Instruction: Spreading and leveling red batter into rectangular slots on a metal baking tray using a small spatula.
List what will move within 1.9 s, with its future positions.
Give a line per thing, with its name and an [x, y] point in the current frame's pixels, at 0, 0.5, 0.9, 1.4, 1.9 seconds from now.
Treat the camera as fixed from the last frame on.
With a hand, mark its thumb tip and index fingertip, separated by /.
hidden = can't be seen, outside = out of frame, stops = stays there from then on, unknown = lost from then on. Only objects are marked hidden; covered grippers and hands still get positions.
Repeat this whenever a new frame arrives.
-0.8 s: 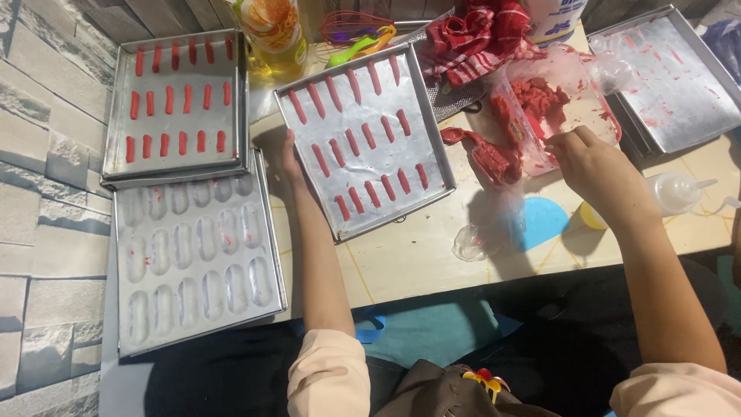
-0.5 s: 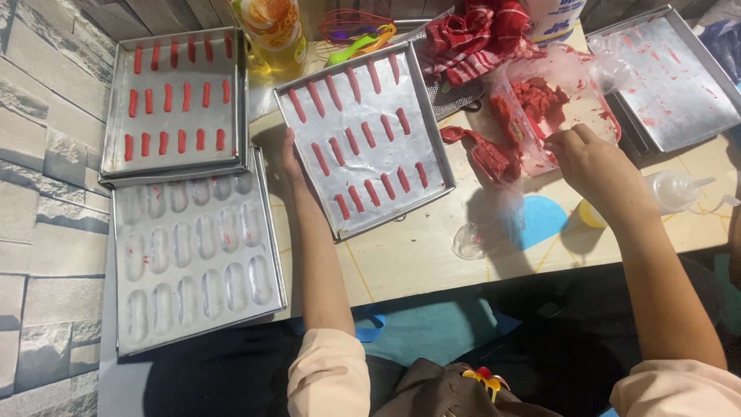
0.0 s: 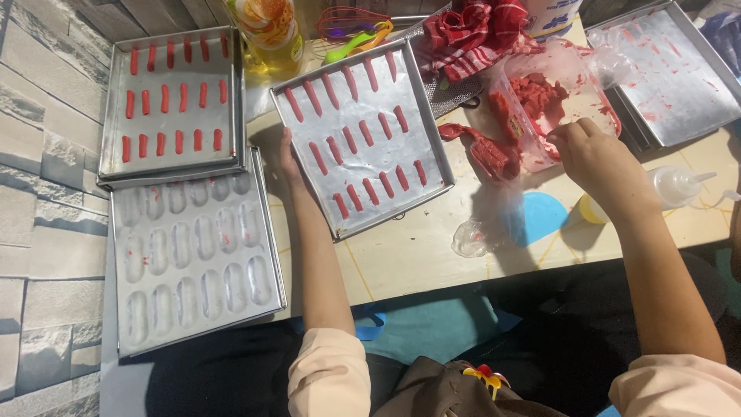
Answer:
small red spatula: [544, 130] [600, 87] [586, 84] [556, 119] [555, 127]
right hand: [559, 145]/[566, 132] [688, 31]/[672, 44] [636, 77]/[629, 78] [567, 151]/[566, 128] [571, 160]/[571, 138]

